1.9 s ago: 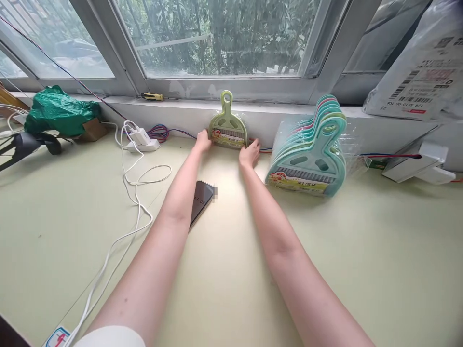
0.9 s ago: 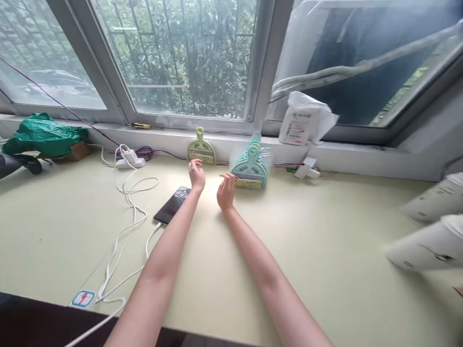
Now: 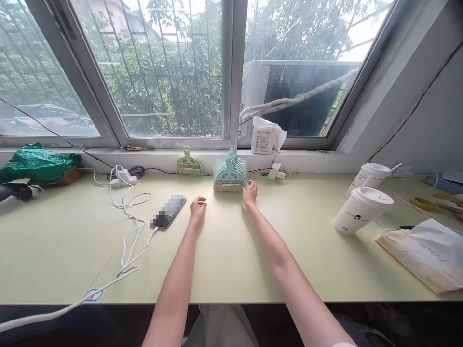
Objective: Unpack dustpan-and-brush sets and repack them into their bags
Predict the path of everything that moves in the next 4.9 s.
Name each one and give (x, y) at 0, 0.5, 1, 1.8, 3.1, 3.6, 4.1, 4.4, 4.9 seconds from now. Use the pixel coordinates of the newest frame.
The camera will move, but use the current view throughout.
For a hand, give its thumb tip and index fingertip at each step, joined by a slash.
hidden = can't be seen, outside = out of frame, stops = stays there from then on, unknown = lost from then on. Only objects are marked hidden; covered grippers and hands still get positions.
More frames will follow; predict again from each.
teal dustpan: (229, 177) (228, 184) (225, 212) (227, 207) (238, 223) (245, 209) (231, 208) (225, 207) (241, 210)
teal hand brush: (230, 174) (228, 181) (224, 208) (225, 203) (237, 221) (243, 206) (230, 206) (224, 205) (240, 205)
colorful paper label card: (228, 187) (227, 193) (225, 225) (234, 220) (251, 227) (254, 216) (256, 208) (289, 218) (296, 225)
clear plastic bag: (229, 179) (228, 186) (224, 216) (227, 208) (200, 209) (177, 207) (180, 211) stops
left hand: (205, 204)/(206, 201) (204, 202)/(203, 198) (219, 211)/(219, 208) (209, 203)/(217, 203) (205, 204)/(204, 204) (184, 205)/(158, 207) (221, 208)/(220, 204) (209, 205)/(211, 202) (231, 212)/(230, 200)
right hand: (243, 187)/(246, 183) (243, 190)/(242, 191) (241, 210)/(241, 208) (235, 214)/(239, 209) (251, 218)/(251, 212) (255, 209)/(261, 208) (261, 201)/(257, 208) (295, 202)/(283, 210) (245, 208)/(243, 204)

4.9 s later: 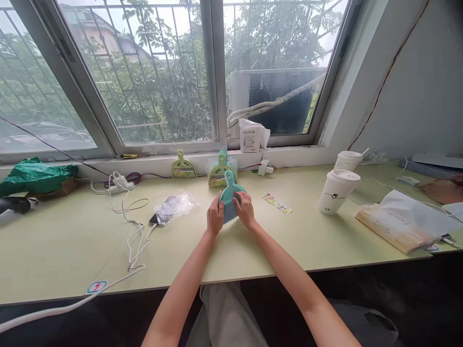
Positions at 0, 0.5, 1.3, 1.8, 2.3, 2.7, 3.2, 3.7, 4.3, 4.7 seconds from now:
teal dustpan: (231, 200) (221, 204) (226, 214) (244, 215) (243, 219) (231, 203) (210, 198) (211, 199) (214, 199) (219, 197)
teal hand brush: (231, 196) (250, 204) (254, 211) (244, 213) (243, 216) (231, 201) (208, 196) (210, 197) (213, 198) (217, 194)
colorful paper label card: (278, 203) (278, 203) (278, 203) (278, 203) (278, 203) (278, 203) (233, 208) (233, 210) (239, 205) (226, 201)
left hand: (222, 201)/(222, 192) (206, 200)/(210, 202) (213, 209)/(213, 214) (225, 214)/(230, 211) (226, 209)/(229, 199) (227, 205)/(226, 201) (205, 200)/(205, 198) (207, 201)/(206, 198) (210, 201)/(209, 199) (218, 199)/(216, 195)
right hand: (235, 197)/(234, 196) (256, 190)/(253, 196) (249, 202)/(251, 202) (235, 212)/(237, 212) (236, 209)/(238, 209) (255, 196)/(255, 193) (238, 206)/(239, 201) (238, 208)/(236, 206) (244, 202)/(242, 200) (227, 205)/(225, 195)

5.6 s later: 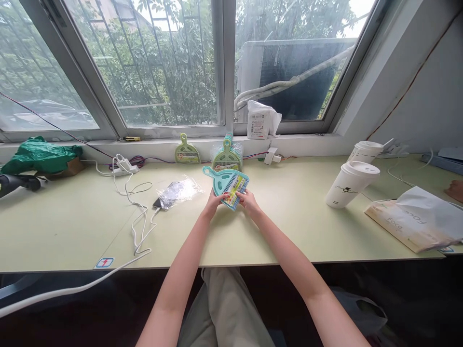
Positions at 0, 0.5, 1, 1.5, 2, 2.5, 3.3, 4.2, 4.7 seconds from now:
teal dustpan: (229, 186) (239, 182) (240, 182) (234, 194) (235, 193) (236, 193) (235, 188) (232, 185) (236, 176)
teal hand brush: (226, 183) (236, 179) (237, 179) (231, 194) (233, 192) (233, 192) (232, 186) (229, 182) (234, 173)
colorful paper label card: (234, 191) (244, 184) (245, 185) (240, 194) (241, 193) (242, 192) (239, 189) (234, 188) (241, 183)
clear plastic bag: (180, 191) (199, 188) (198, 191) (195, 199) (195, 194) (198, 191) (204, 185) (218, 172) (228, 169)
left hand: (229, 192)/(225, 183) (214, 197)/(217, 192) (213, 192)/(213, 185) (207, 197)/(207, 190) (208, 197)/(209, 198) unknown
right hand: (235, 190)/(236, 188) (244, 187)/(247, 184) (245, 187)/(249, 184) (242, 194)/(243, 187) (243, 194)/(244, 189) (243, 194)/(245, 189) (241, 190)/(243, 186) (234, 189)/(237, 187) (242, 185)/(245, 184)

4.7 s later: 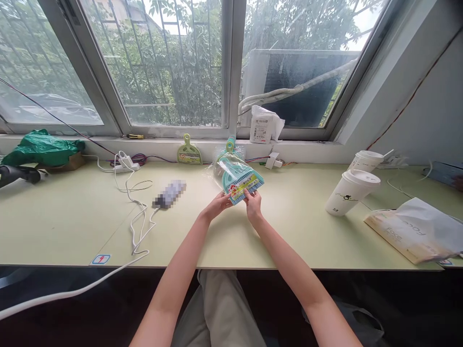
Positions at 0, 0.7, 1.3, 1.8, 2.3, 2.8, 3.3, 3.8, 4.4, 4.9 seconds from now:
clear plastic bag: (231, 171) (231, 172) (230, 175) (233, 174) (236, 176) (239, 178) (240, 174) (238, 178) stops
left hand: (232, 192)/(236, 189) (226, 185)/(232, 183) (225, 185)/(228, 182) (233, 191)/(233, 184) (235, 193)/(234, 187) (236, 194)/(236, 188) (239, 194)/(244, 189) (234, 191)/(233, 185) stops
right hand: (244, 188)/(247, 187) (241, 187)/(244, 185) (239, 187)/(242, 185) (239, 189)/(243, 186) (248, 182)/(248, 184) (254, 180)/(253, 182) (247, 185)/(252, 182) (245, 188)/(249, 182) stops

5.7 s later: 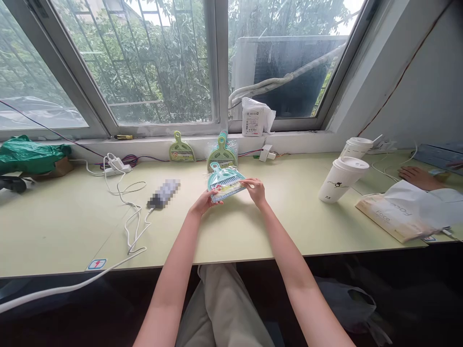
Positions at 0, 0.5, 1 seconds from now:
teal dustpan: (225, 181) (230, 180) (216, 169)
teal hand brush: (224, 178) (230, 176) (216, 166)
colorful paper label card: (227, 189) (231, 189) (215, 178)
clear plastic bag: (225, 183) (230, 182) (216, 171)
left hand: (219, 192)/(221, 189) (221, 187)/(220, 182) (198, 177)/(198, 176)
right hand: (242, 182)/(239, 182) (244, 184)/(245, 181) (228, 178)/(232, 179)

